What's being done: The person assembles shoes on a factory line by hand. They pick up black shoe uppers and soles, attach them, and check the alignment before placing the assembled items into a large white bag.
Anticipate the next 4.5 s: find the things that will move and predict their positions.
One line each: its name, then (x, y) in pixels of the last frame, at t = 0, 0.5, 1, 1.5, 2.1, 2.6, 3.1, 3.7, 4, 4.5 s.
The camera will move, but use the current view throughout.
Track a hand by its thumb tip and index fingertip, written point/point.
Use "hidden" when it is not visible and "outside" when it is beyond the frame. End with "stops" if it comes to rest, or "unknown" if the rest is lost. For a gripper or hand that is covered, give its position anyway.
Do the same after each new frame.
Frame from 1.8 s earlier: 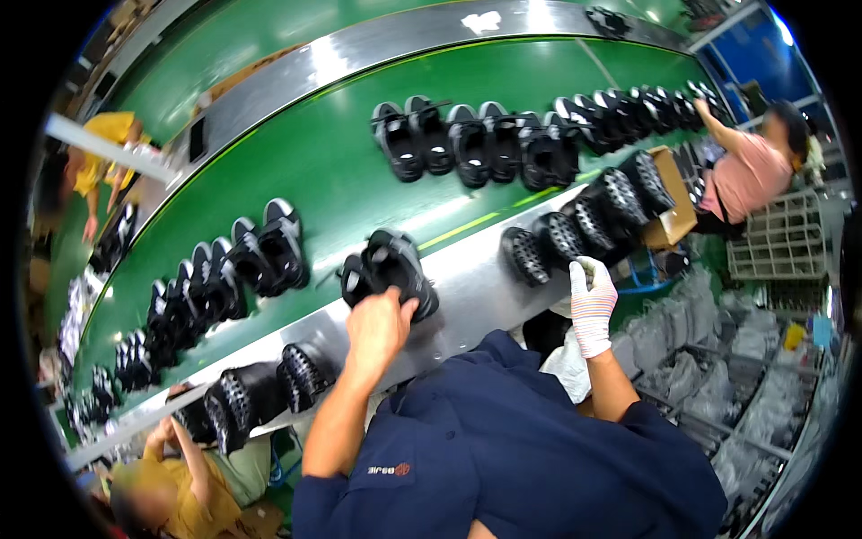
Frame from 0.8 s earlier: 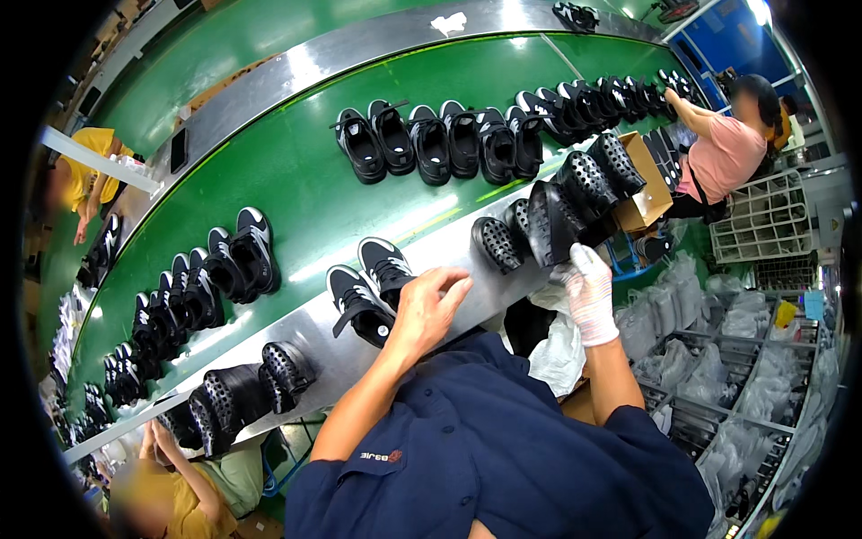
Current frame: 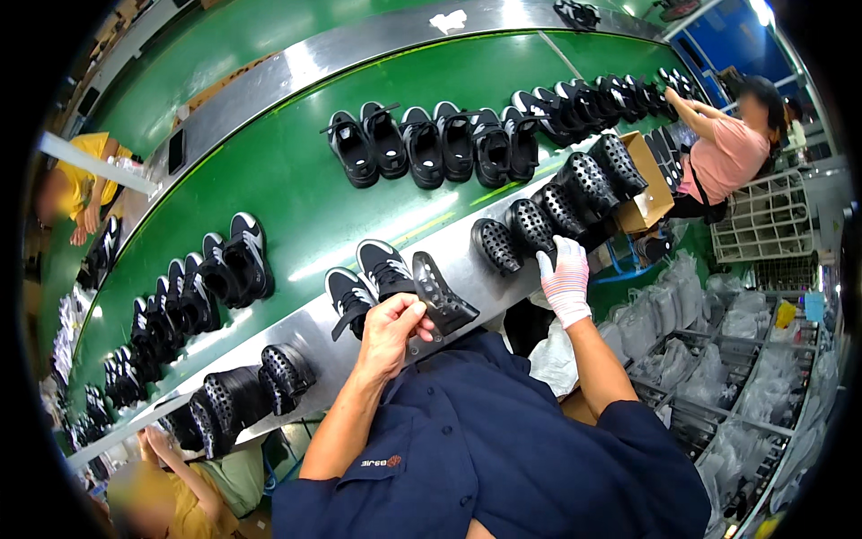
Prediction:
black and grey sneaker: (387, 274) (387, 274) (384, 277) (400, 265) (410, 285) (416, 278) stops
black and grey sneaker: (350, 300) (350, 300) (350, 300) (350, 300) (367, 297) (340, 325) (340, 325) (369, 295) (374, 287) (352, 294)
black perforated shoe insert: (442, 294) (443, 311) (424, 295) hidden hidden hidden hidden hidden hidden hidden
black perforated shoe insert: hidden hidden hidden (276, 387) (276, 387) (275, 386) (339, 367) (407, 347) (404, 319) hidden
left hand: (422, 304)/(426, 309) (424, 325)/(434, 325) (404, 282)/(403, 273) (409, 283)/(380, 245) (394, 322)/(374, 310) (293, 401)/(276, 407) (365, 397)/(331, 383) (388, 308)/(389, 312) (384, 299)/(381, 288) (370, 306)/(369, 296)
right hand: (541, 255)/(558, 236) (449, 338)/(467, 331) (428, 309)/(446, 302) (427, 279)/(434, 269) (435, 291)/(437, 285) (413, 344)/(427, 336) (350, 367)/(345, 364) (417, 363)/(438, 346) (421, 330)/(440, 321) (387, 310)/(389, 306)

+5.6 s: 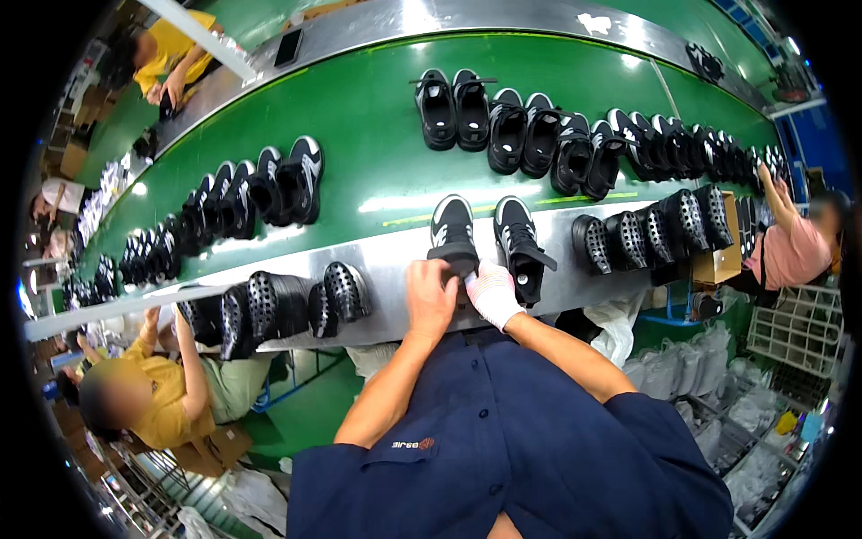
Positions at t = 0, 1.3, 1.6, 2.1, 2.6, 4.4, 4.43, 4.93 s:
black and grey sneaker: (519, 249) (519, 249) (519, 249) (519, 249) (519, 249) (501, 254) (503, 254) (496, 249)
black and grey sneaker: (453, 240) (443, 323) (437, 327) (416, 261) (405, 253) (411, 258) stops
left hand: (450, 280)/(438, 266) (420, 316)/(453, 265) (415, 325)/(443, 263) (418, 286)/(393, 277) (414, 283)/(405, 275) (488, 272)/(479, 277) (487, 271)/(480, 278) (479, 267)/(481, 278)
right hand: (469, 273)/(481, 273) (459, 315)/(459, 308) (448, 323)/(457, 318) (446, 295)/(456, 269) (430, 288)/(446, 287) (520, 265)/(521, 273) (519, 263)/(519, 270) (501, 267)/(502, 276)

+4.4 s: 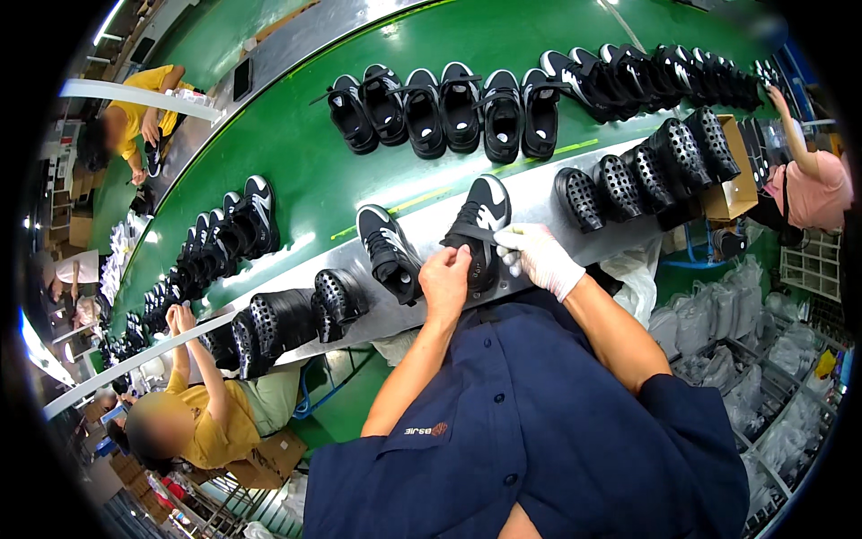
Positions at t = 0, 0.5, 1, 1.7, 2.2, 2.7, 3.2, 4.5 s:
black and grey sneaker: (478, 229) (470, 225) (474, 218) (467, 220) (430, 230) (420, 228) (306, 184) (287, 192)
black and grey sneaker: (389, 253) (389, 253) (389, 253) (389, 253) (389, 253) (378, 244) (273, 197) (261, 211)
black and grey sneaker: (385, 104) (385, 104) (385, 104) (385, 104) (385, 104) (385, 104) (385, 104) (440, 214)
black and grey sneaker: (352, 115) (352, 115) (352, 115) (352, 115) (352, 115) (352, 115) (352, 115) (399, 243)
black and grey sneaker: (501, 117) (501, 117) (501, 117) (501, 117) (501, 117) (476, 121) (519, 75) (503, 81)
black and grey sneaker: (539, 115) (539, 115) (539, 115) (539, 115) (539, 115) (514, 108) (549, 67) (539, 87)
left hand: (467, 249)/(463, 257) (457, 247)/(462, 257) (468, 254)/(461, 248) (468, 281)/(465, 264) (447, 304)/(438, 274) (431, 276)/(415, 267) (307, 220)/(292, 206) (456, 282)/(448, 261)
right hand: (496, 235)/(499, 242) (480, 243)/(484, 251) (489, 246)/(504, 242) (482, 244)/(492, 247) (447, 253)/(460, 255) (481, 169)/(489, 147) (532, 110)/(538, 88) (622, 217)/(644, 204)

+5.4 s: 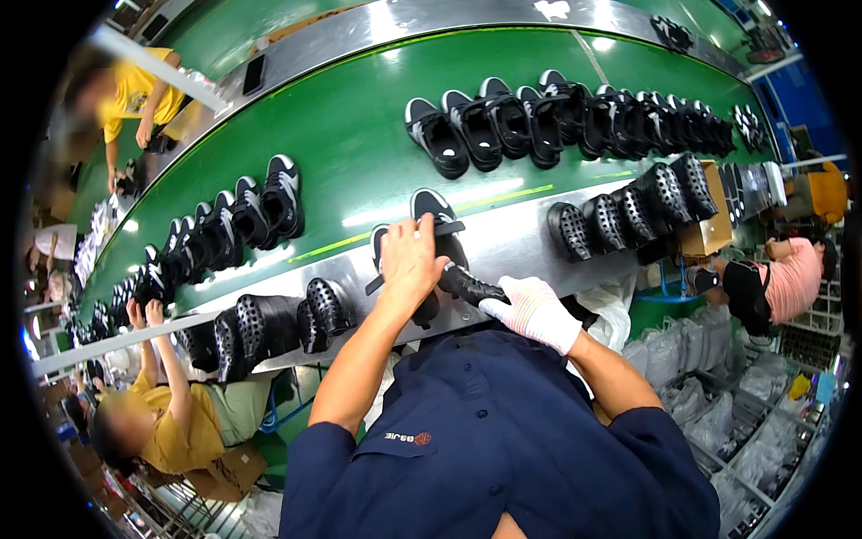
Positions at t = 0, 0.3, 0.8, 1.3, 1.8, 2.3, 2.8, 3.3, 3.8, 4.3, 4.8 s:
black and grey sneaker: (439, 229) (444, 225) (454, 229) (479, 247) (493, 239) (493, 239) (493, 239) (493, 239) (493, 239) (493, 239) (478, 250)
black and grey sneaker: (393, 267) (393, 267) (393, 267) (430, 251) (436, 253) (436, 253) (444, 246) (441, 238) (434, 246) (440, 244) (434, 252)
black perforated shoe insert: (310, 326) (310, 326) (310, 326) (310, 326) (310, 326) (416, 320) (474, 311) hidden hidden hidden hidden
left hand: (442, 255)/(426, 221) (461, 239)/(460, 230) (460, 249)/(434, 213) (445, 283)/(425, 261) (325, 347)/(309, 349) (420, 336)/(392, 317) (459, 266)/(455, 267) (458, 254)/(452, 246) (444, 263)/(430, 244) (439, 283)/(420, 250) (457, 304)/(459, 294)
right hand: (485, 304)/(506, 298) (470, 259)/(481, 249) (475, 247)/(485, 236) (490, 262)/(506, 253) (479, 298)/(491, 293) (419, 319)/(415, 316) (475, 329)/(501, 313) (466, 275)/(476, 274) (461, 272)/(463, 259) (458, 263)/(474, 259) (481, 263)/(500, 263)

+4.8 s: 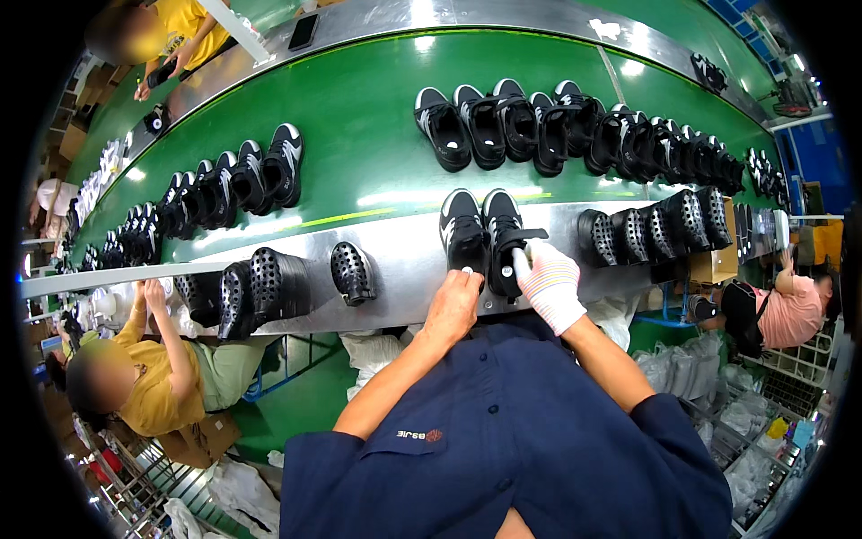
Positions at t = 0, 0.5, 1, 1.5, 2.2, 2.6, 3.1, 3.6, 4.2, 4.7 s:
black and grey sneaker: (505, 241) (505, 241) (435, 186) (341, 157) (341, 157) (341, 157) (341, 157) (341, 157) hidden hidden
black and grey sneaker: (462, 236) (456, 236) (385, 186) (306, 157) (306, 157) (306, 157) (306, 157) (306, 157) hidden hidden
black and grey sneaker: (442, 128) (442, 128) (442, 128) (442, 128) (461, 104) (493, 93) hidden hidden hidden hidden
black and grey sneaker: (480, 127) (480, 127) (480, 127) (480, 127) (499, 118) (529, 99) hidden hidden hidden hidden
black and grey sneaker: (516, 119) (516, 119) (516, 119) (516, 119) (534, 103) (555, 85) hidden hidden hidden hidden
black and grey sneaker: (548, 133) (548, 133) (548, 133) (548, 133) (559, 120) (582, 97) hidden hidden hidden hidden
black and grey sneaker: (576, 117) (576, 117) (576, 117) (572, 113) (604, 78) (604, 78) hidden hidden hidden hidden
left hand: (476, 292)/(480, 282) (464, 299)/(475, 280) (434, 237)/(418, 224) (467, 182)/(468, 149) (479, 163)/(485, 154) (530, 149)/(529, 132) (472, 345)/(466, 345) (490, 436)/(495, 436) (433, 442)/(437, 438) (310, 488)/(314, 485)
right hand: (507, 255)/(524, 258) (511, 258)/(517, 255) (558, 183)/(569, 158) (570, 150)/(580, 151) (530, 155)/(535, 144) (564, 133)/(573, 125) (484, 276)/(490, 266) (462, 300)/(455, 283) (321, 388)/(321, 378) (245, 461)/(248, 457)

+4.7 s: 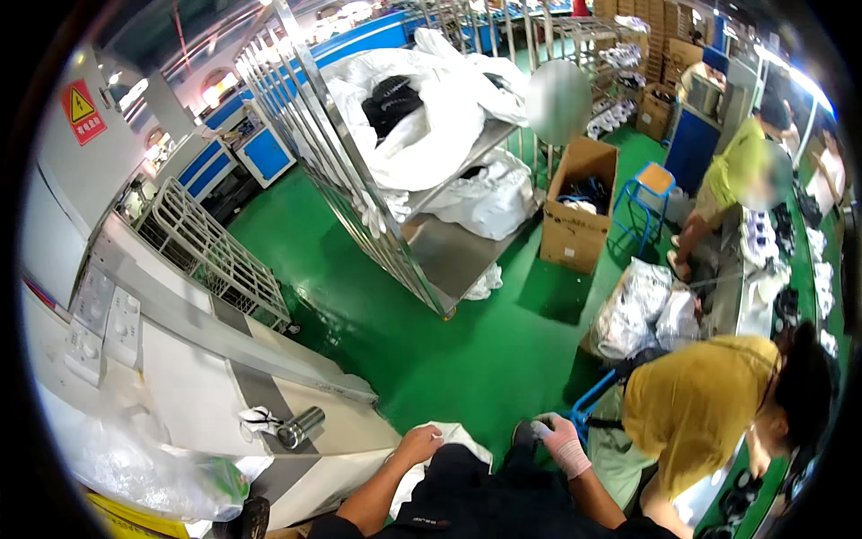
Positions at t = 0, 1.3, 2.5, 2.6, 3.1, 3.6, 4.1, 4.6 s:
stack of black perforated shoe inserts: hidden (385, 103) (390, 150) (391, 145) (377, 116) (374, 129) (378, 103) (396, 101)
stack of black perforated shoe inserts: hidden hidden hidden hidden (379, 92) (379, 100) (380, 112) (374, 103)
left hand: (442, 441)/(439, 436) (390, 106)/(372, 110) (379, 126)/(376, 138) (377, 121)/(374, 132) (375, 94)/(346, 91) (372, 102)/(356, 118) (376, 86)/(365, 103) (370, 91)/(368, 94)
right hand: (534, 426)/(534, 425) (402, 88)/(398, 87) (366, 113)/(358, 120) (364, 101)/(355, 107) (360, 72)/(349, 75) (371, 97)/(361, 101) (387, 104)/(380, 112) (375, 101)/(365, 102)

